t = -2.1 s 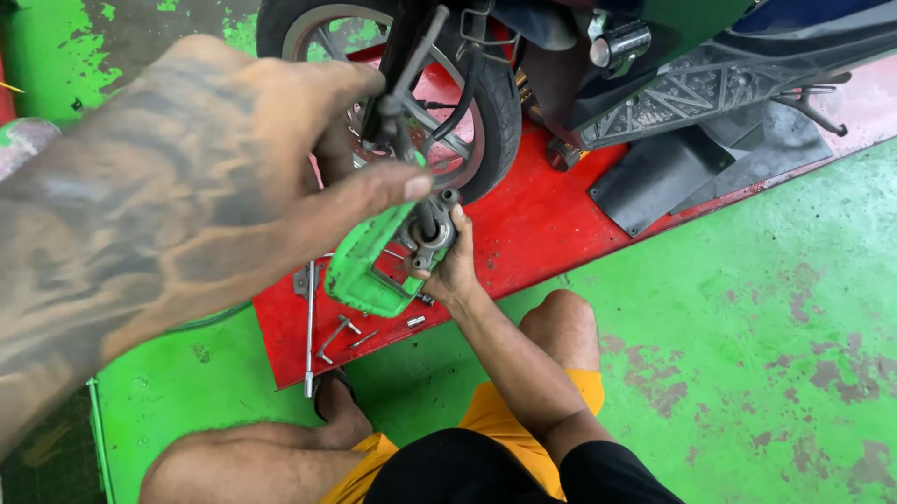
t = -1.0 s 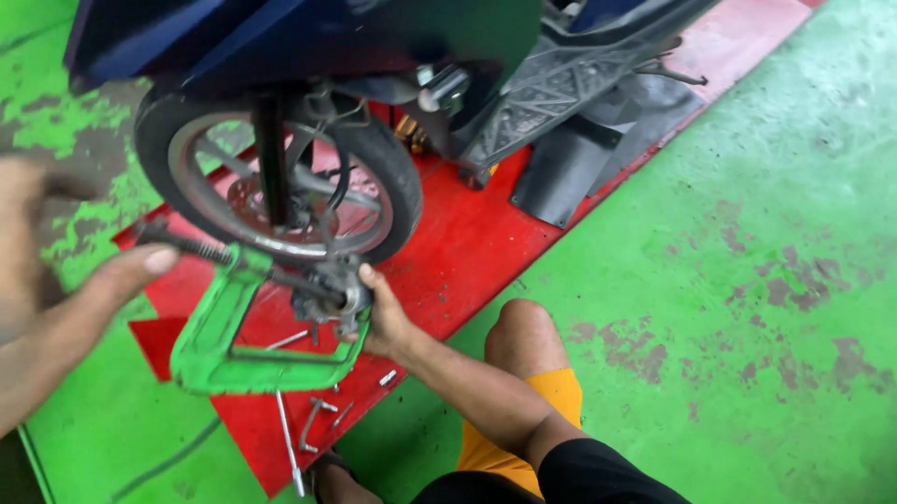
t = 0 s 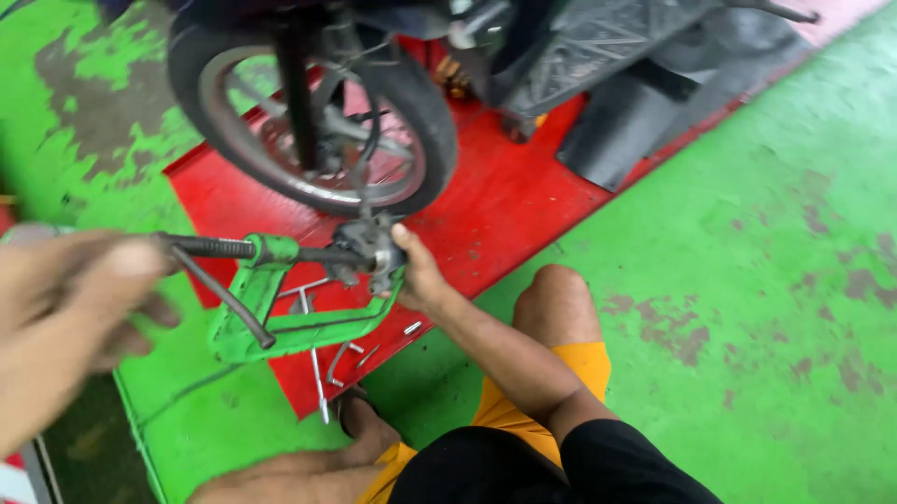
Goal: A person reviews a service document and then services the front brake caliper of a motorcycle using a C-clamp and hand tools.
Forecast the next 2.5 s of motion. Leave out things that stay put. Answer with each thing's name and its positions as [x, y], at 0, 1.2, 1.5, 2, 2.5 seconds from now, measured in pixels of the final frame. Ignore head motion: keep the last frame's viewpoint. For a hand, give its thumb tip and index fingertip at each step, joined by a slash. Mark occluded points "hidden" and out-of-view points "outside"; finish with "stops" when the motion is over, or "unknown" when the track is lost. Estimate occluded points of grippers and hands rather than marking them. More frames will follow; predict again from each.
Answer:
green C-clamp: [292, 297] [330, 331] [337, 332] [356, 295] [380, 257]
grey metal brake caliper: [367, 252] [385, 260] [387, 256] [381, 235] [375, 217]
left hand: [117, 254]/[120, 284] [190, 332]/[196, 332] [222, 346]/[221, 308] [264, 310]/[259, 297] [300, 257]/[303, 250]
right hand: [390, 229]/[364, 249] [405, 228]/[375, 245] [403, 224]/[379, 243] [394, 218]/[383, 204] [419, 201]/[418, 165]

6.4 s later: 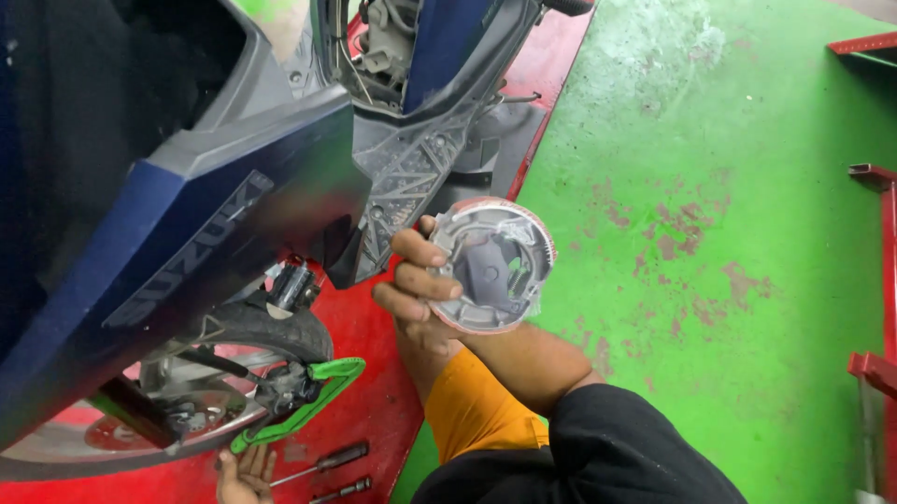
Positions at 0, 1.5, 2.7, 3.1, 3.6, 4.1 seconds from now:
round plastic-wrapped pack of brake shoes and pads: [488, 266] [471, 292] [395, 390] [430, 356] [449, 379] [448, 373]
left hand: [220, 468]/[238, 460] [249, 476]/[247, 468] outside outside outside outside
right hand: [425, 222]/[443, 267] [392, 255]/[422, 297] [420, 353]/[350, 382] [466, 326]/[385, 328] [508, 339]/[401, 336] [487, 320]/[399, 335]

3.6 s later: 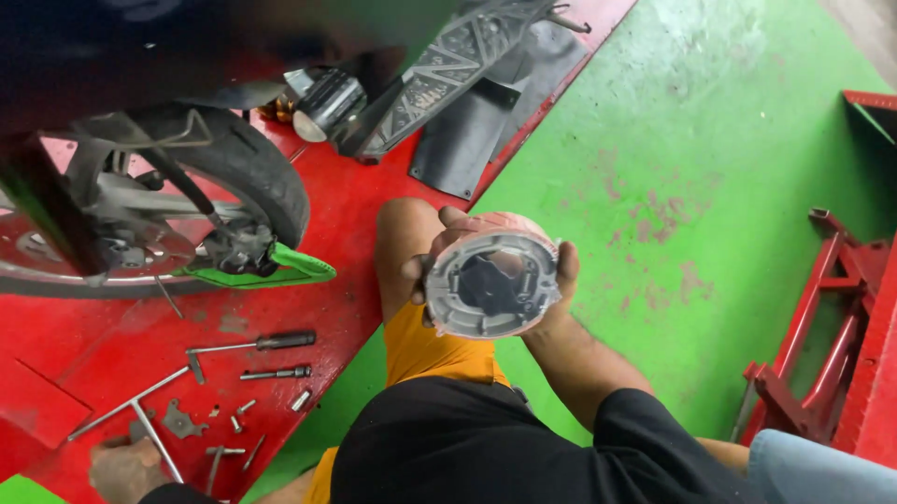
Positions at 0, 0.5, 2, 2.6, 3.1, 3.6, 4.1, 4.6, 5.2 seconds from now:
round plastic-wrapped pack of brake shoes and pads: [491, 277] [485, 272] [415, 330] [419, 333] [424, 335] [425, 336] [417, 334] [405, 333] [370, 300]
worn brake pad: hidden hidden [424, 338] [429, 339] [433, 343] [434, 343] [426, 340] [417, 340] [246, 357]
left hand: [100, 450]/[93, 460] [76, 477]/[67, 483] [402, 348]/[408, 342] [426, 354]/[411, 333] [436, 353]/[407, 324] [439, 357]/[413, 320] [432, 354]/[400, 319] [416, 345]/[404, 318] [281, 359]/[248, 344]
right hand: [573, 251]/[445, 219] [547, 226]/[438, 217] [411, 266]/[373, 316] [416, 269]/[398, 319] [424, 272]/[406, 324] [421, 274]/[397, 325] [417, 270]/[393, 316] [408, 269]/[386, 319] [388, 295]/[363, 283]

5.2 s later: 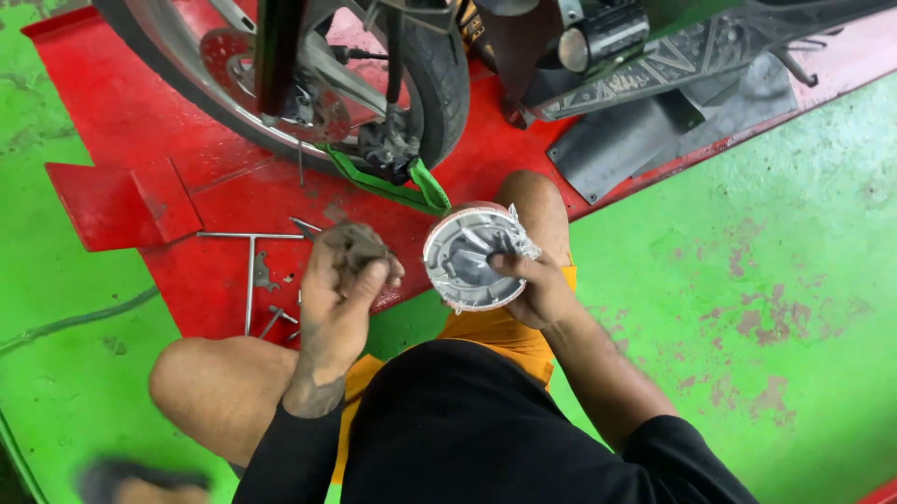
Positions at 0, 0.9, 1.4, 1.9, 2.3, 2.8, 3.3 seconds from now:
round plastic-wrapped pack of brake shoes and pads: [476, 258] [468, 245] [452, 243] [428, 240] [428, 243] [421, 251] [419, 253]
worn brake pad: [364, 255] [456, 269] hidden hidden hidden [385, 253] [388, 252]
left hand: [391, 271]/[371, 244] [454, 280]/[455, 261] [443, 238]/[447, 239] [424, 236]/[417, 226] [404, 242]/[405, 226] [403, 245]/[408, 242] [401, 250]/[411, 243]
right hand: [497, 261]/[477, 239] [497, 231]/[474, 216] [463, 228]/[445, 217] [436, 224]/[421, 224] [432, 225]/[414, 222] [417, 229]/[406, 230] [410, 220]/[397, 225]

